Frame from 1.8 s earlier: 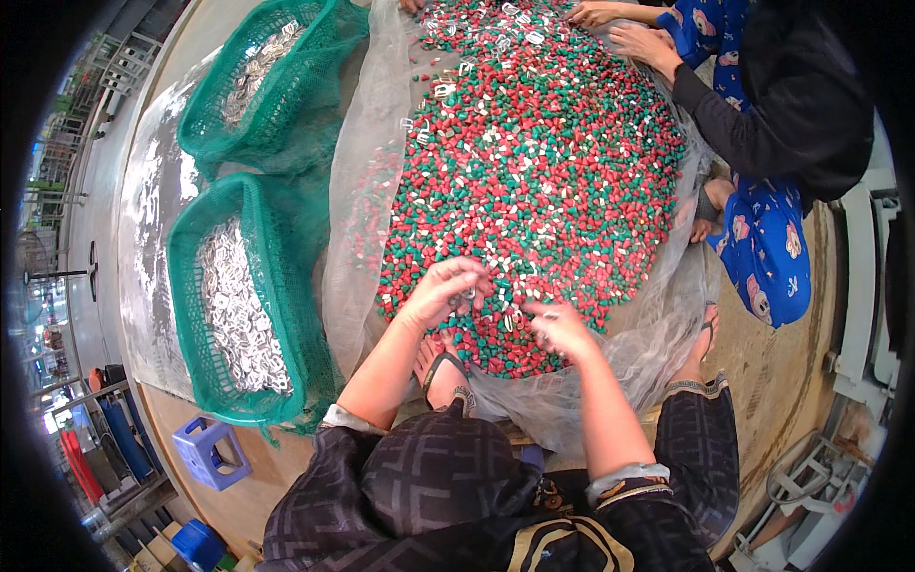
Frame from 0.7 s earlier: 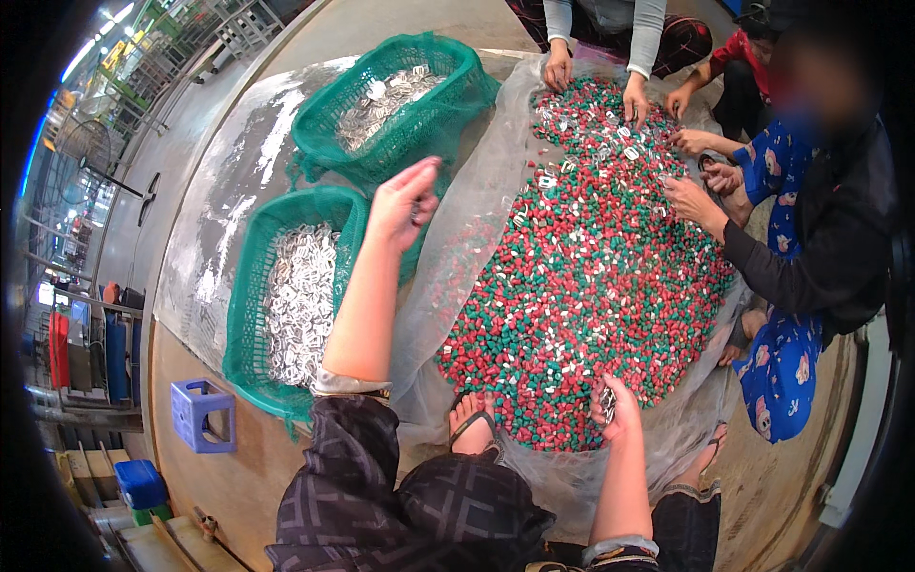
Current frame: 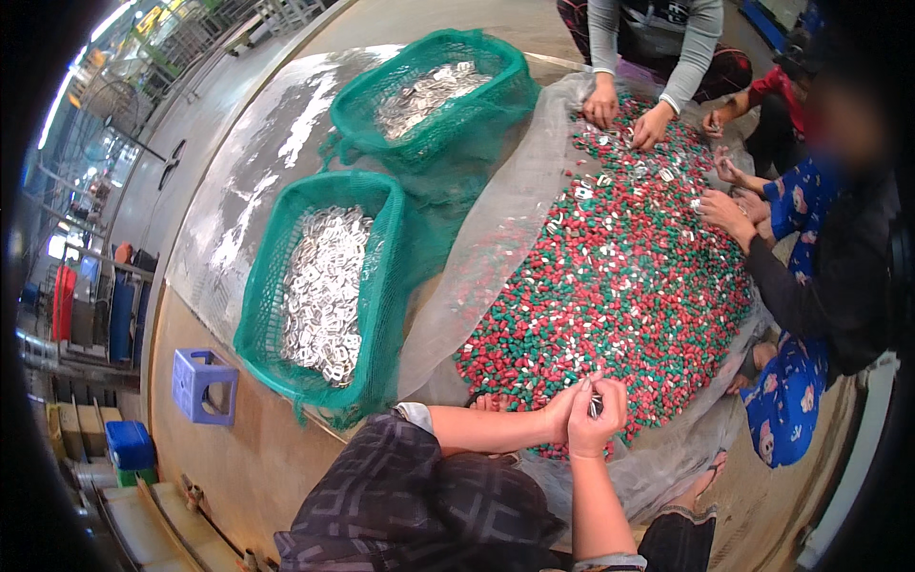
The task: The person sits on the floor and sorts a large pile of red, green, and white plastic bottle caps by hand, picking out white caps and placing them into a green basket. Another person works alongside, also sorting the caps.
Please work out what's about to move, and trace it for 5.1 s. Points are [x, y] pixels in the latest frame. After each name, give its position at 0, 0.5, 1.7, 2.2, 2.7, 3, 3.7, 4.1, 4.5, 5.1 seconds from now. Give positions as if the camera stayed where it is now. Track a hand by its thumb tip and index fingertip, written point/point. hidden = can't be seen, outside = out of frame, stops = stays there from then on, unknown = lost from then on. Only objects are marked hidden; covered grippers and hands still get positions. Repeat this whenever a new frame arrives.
left hand: [594, 376]/[607, 392] [589, 370]/[601, 384] [382, 256]/[346, 238] [541, 390]/[569, 370] [557, 433]/[589, 414] [565, 373]/[591, 350] [516, 318]/[539, 301] [561, 345]/[562, 309] [578, 297]/[573, 274] [531, 208]/[518, 190]
right hand: [590, 384]/[594, 387] [577, 384]/[586, 380] [615, 402]/[621, 398] [586, 420]/[597, 403] [639, 418]/[659, 409] [633, 416]/[653, 404] [589, 424]/[596, 401] [601, 404]/[625, 384] [605, 413]/[625, 391] [610, 417]/[625, 397]

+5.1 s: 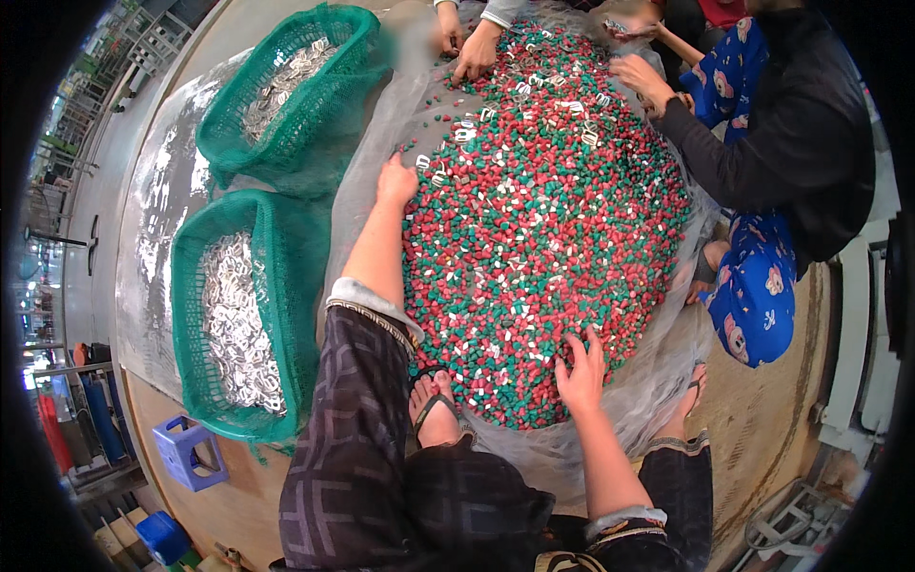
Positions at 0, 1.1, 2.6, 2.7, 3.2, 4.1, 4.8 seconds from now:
left hand: [414, 167]/[398, 153] [496, 149]/[476, 132] [486, 188]/[477, 166] [527, 231]/[517, 212] [565, 230]/[552, 209] [559, 326]/[567, 304] [569, 313]/[585, 298]
right hand: [561, 362]/[571, 337] [615, 346]/[627, 328] [584, 343]/[595, 325] [582, 342]/[594, 324] [588, 330]/[601, 315] [600, 314]/[608, 300] [593, 322]/[602, 338]

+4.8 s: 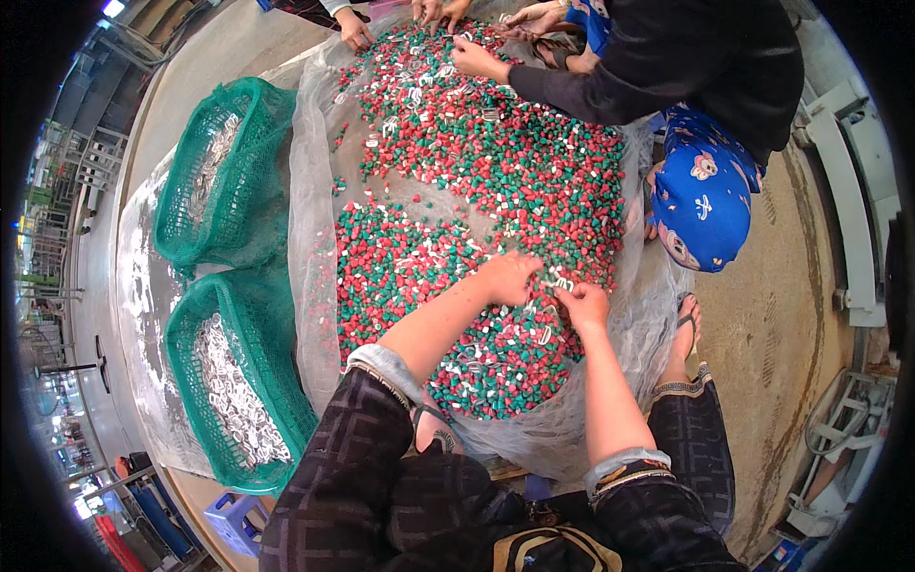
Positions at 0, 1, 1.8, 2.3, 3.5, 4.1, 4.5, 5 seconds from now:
handful of silver buckles: hidden hidden hidden hidden [438, 330] [464, 343] [407, 336] [397, 304]
handful of silver buckles: [562, 285] [558, 312] [553, 342] [552, 333] [542, 350] [520, 350] hidden hidden
left hand: [525, 290]/[537, 270] [513, 324]/[516, 315] [451, 317]/[439, 314] [490, 314]/[489, 311] [464, 335]/[460, 328] [488, 351]/[484, 351] [412, 313]/[416, 307] [419, 306]/[411, 304]
right hand: [555, 291]/[571, 303] [554, 312]/[560, 312] [544, 317]/[528, 325] [548, 312]/[525, 314] [541, 345]/[547, 346] [512, 334]/[508, 343] [508, 323]/[508, 327] [482, 340]/[482, 315]

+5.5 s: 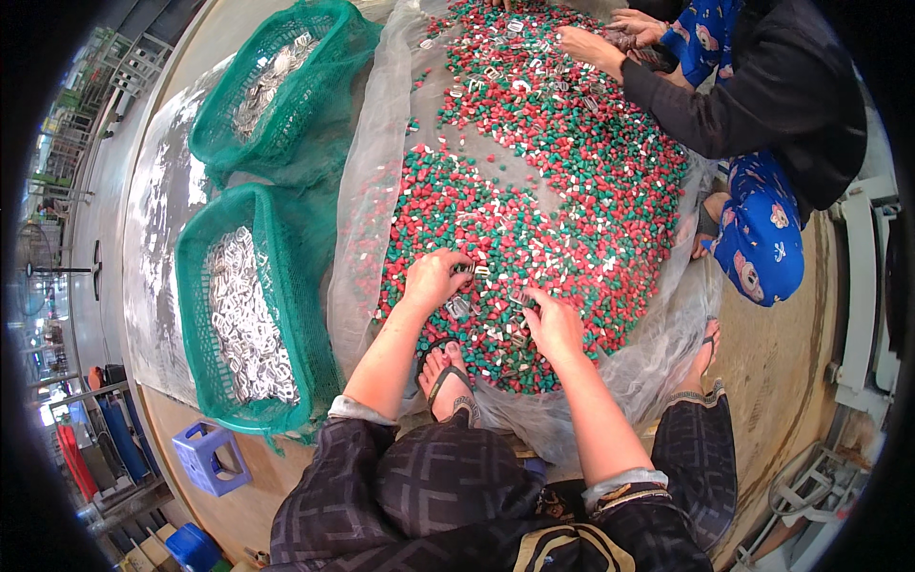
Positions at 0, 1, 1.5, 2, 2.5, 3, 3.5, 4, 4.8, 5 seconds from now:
handful of silver buckles: [459, 269] [448, 285] [442, 287] [468, 277] [484, 296] [481, 327] [499, 369] [481, 321] [453, 279] [443, 276]
handful of silver buckles: hidden hidden [533, 298] [523, 334] [534, 316] [515, 332] [515, 331] [504, 328] hidden hidden
left hand: [466, 276]/[466, 262] [470, 298]/[455, 291] [453, 292]/[454, 278] [493, 282]/[492, 271] [504, 304]/[498, 294] [491, 340]/[498, 327] [502, 375]/[500, 367] [496, 318]/[492, 313] [460, 262]/[461, 262] [446, 257]/[448, 255]
right hand: [526, 313]/[529, 293] [521, 322]/[532, 309] [537, 300]/[538, 301] [517, 339]/[526, 332] [538, 318]/[542, 318] [516, 341]/[515, 325] [522, 333]/[530, 328] [501, 321]/[502, 319] [528, 302]/[531, 301] [528, 301]/[531, 301]

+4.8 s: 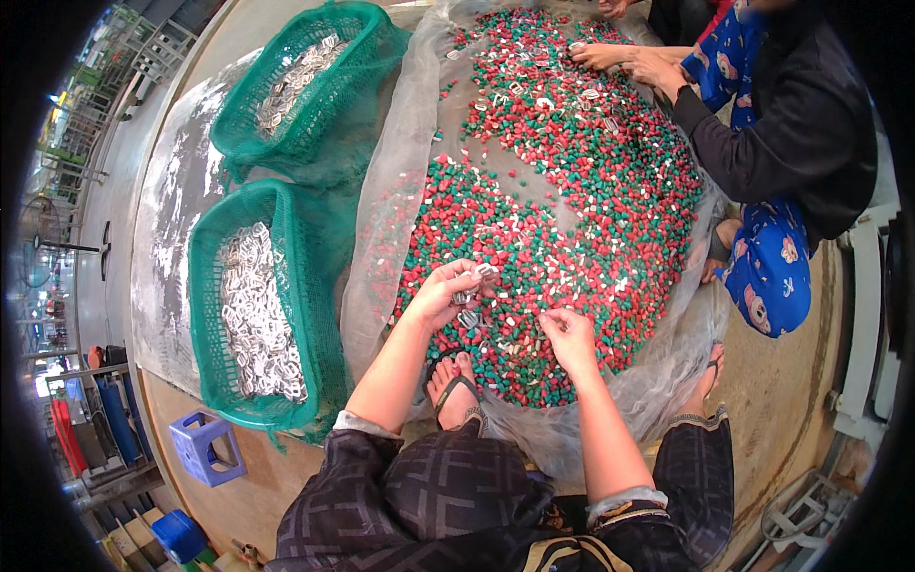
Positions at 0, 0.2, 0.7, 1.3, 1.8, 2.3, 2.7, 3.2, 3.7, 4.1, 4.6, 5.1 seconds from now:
handful of silver buckles: [469, 290] [460, 287] [413, 277] hidden hidden hidden hidden hidden hidden hidden hidden hidden
handful of silver buckles: hidden hidden hidden hidden hidden hidden hidden [517, 285] [484, 332] [459, 310] [484, 324] [489, 312]
handful of silver buckles: hidden hidden hidden hidden hidden hidden hidden [585, 285] [590, 293] [552, 302] [539, 333] [563, 319]
left hand: [478, 274]/[478, 274] [464, 269]/[467, 266] [399, 260]/[401, 259] [401, 231]/[390, 213] [552, 285]/[545, 262] [509, 280]/[508, 267] [508, 352]/[508, 338] [532, 306]/[527, 297] [487, 375]/[493, 359] [452, 315]/[459, 302] [494, 332]/[491, 321] [459, 299]/[458, 297]
right hand: [541, 318]/[544, 317] [541, 317]/[543, 317] [552, 313]/[553, 312] [550, 315]/[551, 314] [556, 314]/[557, 316] [573, 313]/[576, 314] [571, 318]/[578, 302] [585, 301]/[593, 280] [594, 298]/[598, 291] [545, 301]/[547, 305] [537, 307]/[527, 308] [505, 339]/[506, 315]

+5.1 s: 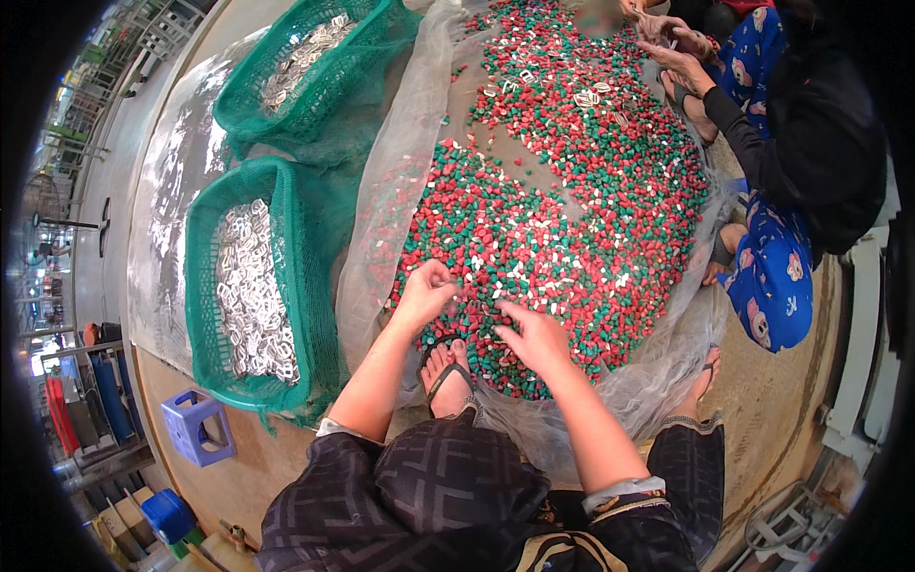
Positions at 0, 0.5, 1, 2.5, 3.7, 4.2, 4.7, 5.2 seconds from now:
handful of silver buckles: [487, 300] [493, 289] [504, 311] [476, 302] hidden [515, 223] [525, 248] [538, 287]
handful of silver buckles: [562, 312] [584, 301] [539, 325] [522, 316] hidden hidden [580, 306] [557, 291]
left hand: [457, 286]/[456, 284] [496, 299]/[513, 291] [508, 321]/[511, 308] [489, 311]/[483, 299] [566, 319]/[573, 288] [510, 232]/[516, 204] [530, 261]/[528, 249] [553, 309]/[557, 276]
right hand: [502, 329]/[504, 304] [579, 306]/[587, 294] [532, 336]/[544, 331] [512, 315]/[511, 309] [622, 287]/[618, 289] [607, 286]/[604, 290] [623, 274]/[567, 271] [601, 269]/[553, 265]

